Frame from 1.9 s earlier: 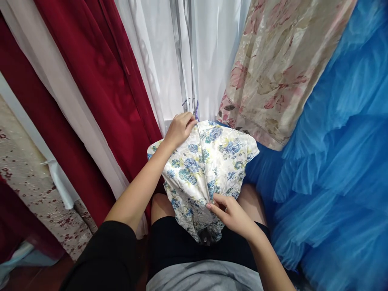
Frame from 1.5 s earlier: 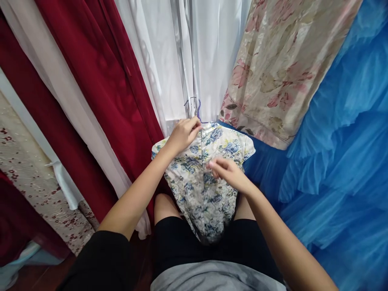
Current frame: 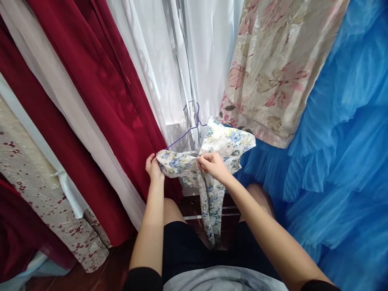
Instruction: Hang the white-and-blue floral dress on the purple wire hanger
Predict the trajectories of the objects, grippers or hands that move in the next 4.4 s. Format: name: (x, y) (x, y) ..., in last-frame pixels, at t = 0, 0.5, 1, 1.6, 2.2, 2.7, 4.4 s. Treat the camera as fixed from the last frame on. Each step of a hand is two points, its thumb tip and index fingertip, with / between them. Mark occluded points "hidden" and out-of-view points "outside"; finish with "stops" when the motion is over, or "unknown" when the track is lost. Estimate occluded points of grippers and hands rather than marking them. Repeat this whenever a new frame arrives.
white-and-blue floral dress: (209, 171) (227, 179) (225, 217) (225, 221) (195, 189) (189, 179) (204, 183)
left hand: (159, 155)/(155, 153) (197, 184)/(196, 183) (218, 185)/(220, 184) (201, 227)/(198, 230) (163, 155)/(165, 156) (153, 144)/(155, 143) (170, 166)/(163, 160)
right hand: (197, 158)/(200, 168) (245, 173)/(245, 179) (224, 185)/(209, 196) (230, 206)/(229, 206) (218, 151)/(215, 153) (210, 160)/(212, 165) (242, 135)/(231, 141)

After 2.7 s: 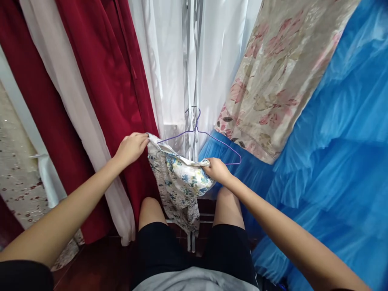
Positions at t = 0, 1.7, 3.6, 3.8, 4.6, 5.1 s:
white-and-blue floral dress: (179, 182) (194, 188) hidden hidden (192, 187) (192, 185)
purple wire hanger: (198, 144) (196, 138) (192, 157) stops
left hand: (149, 141)/(151, 141) (162, 166)/(156, 159) unknown
right hand: (203, 166)/(203, 171) (235, 147)/(225, 151) unknown

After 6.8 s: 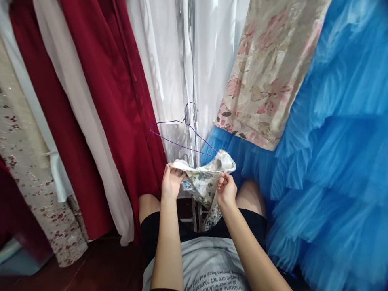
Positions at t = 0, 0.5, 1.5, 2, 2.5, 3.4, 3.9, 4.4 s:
white-and-blue floral dress: (205, 183) (206, 208) (203, 180) (196, 166) (192, 169) (201, 149) (139, 213) (192, 176)
purple wire hanger: (184, 136) (184, 136) (184, 136) (188, 132) (189, 128) (178, 119) (153, 153) (209, 126)
left hand: (168, 164)/(172, 166) (210, 169)/(215, 170) (187, 172)/(180, 179) (154, 159)/(155, 158) (155, 137)/(151, 125) (172, 136)/(171, 136) (179, 140)/(174, 125) (166, 143)/(174, 144)
right hand: (225, 173)/(221, 176) (214, 172)/(199, 175) (209, 132)/(210, 134) (214, 132)/(216, 132) (215, 128)/(215, 130) unknown

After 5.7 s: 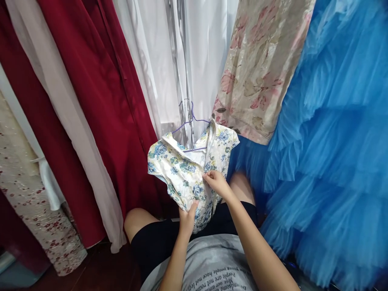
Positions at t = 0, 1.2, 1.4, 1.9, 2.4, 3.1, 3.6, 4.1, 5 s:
white-and-blue floral dress: (192, 171) (196, 164) (197, 165) (195, 166) (198, 172) (192, 164) (216, 179) (202, 206) (203, 172)
left hand: (197, 200)/(189, 190) (207, 184)/(208, 185) (206, 188)/(208, 191) (205, 196)/(209, 196) (198, 133)/(200, 129) (140, 149)/(142, 150) (184, 167)/(185, 169) (195, 172)/(195, 168) (173, 157)/(177, 160)
right hand: (202, 173)/(206, 178) (207, 181)/(209, 185) (209, 173)/(210, 179) (200, 130)/(200, 134) (201, 132)/(204, 138) (187, 164)/(189, 168) (233, 165)/(232, 172) (200, 180)/(195, 187) (212, 128)/(211, 127)

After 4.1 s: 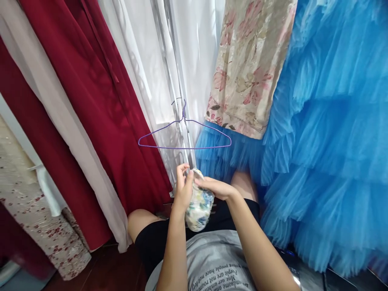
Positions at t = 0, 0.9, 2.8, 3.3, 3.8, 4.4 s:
white-and-blue floral dress: (199, 204) (198, 171) hidden hidden (178, 176) (183, 170)
left hand: (191, 171)/(191, 167) (167, 157)/(172, 160) unknown
right hand: (195, 178)/(191, 186) (206, 126)/(205, 125) (216, 180)/(197, 173) (219, 209)/(203, 199) (197, 185)/(196, 174) (200, 184)/(199, 183)

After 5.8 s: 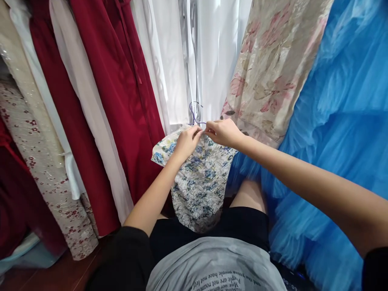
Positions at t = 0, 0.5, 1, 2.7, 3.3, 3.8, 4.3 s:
white-and-blue floral dress: (197, 174) (188, 165) (210, 181) (200, 179) (212, 175) (199, 183) (195, 179)
purple wire hanger: (196, 123) (196, 123) (196, 123) (196, 123) (196, 123) (188, 131) (191, 131)
left hand: (202, 132)/(203, 132) (143, 128)/(144, 134) (200, 157)/(199, 165) (184, 160)/(181, 159) (186, 170)/(182, 170) (190, 166)/(188, 165) (185, 152)/(183, 152)
right hand: (207, 132)/(208, 132) (196, 154)/(199, 158) (213, 184)/(213, 184) (217, 133)/(218, 134) (231, 132)/(231, 133) (200, 136)/(206, 138) (197, 130)/(200, 134)

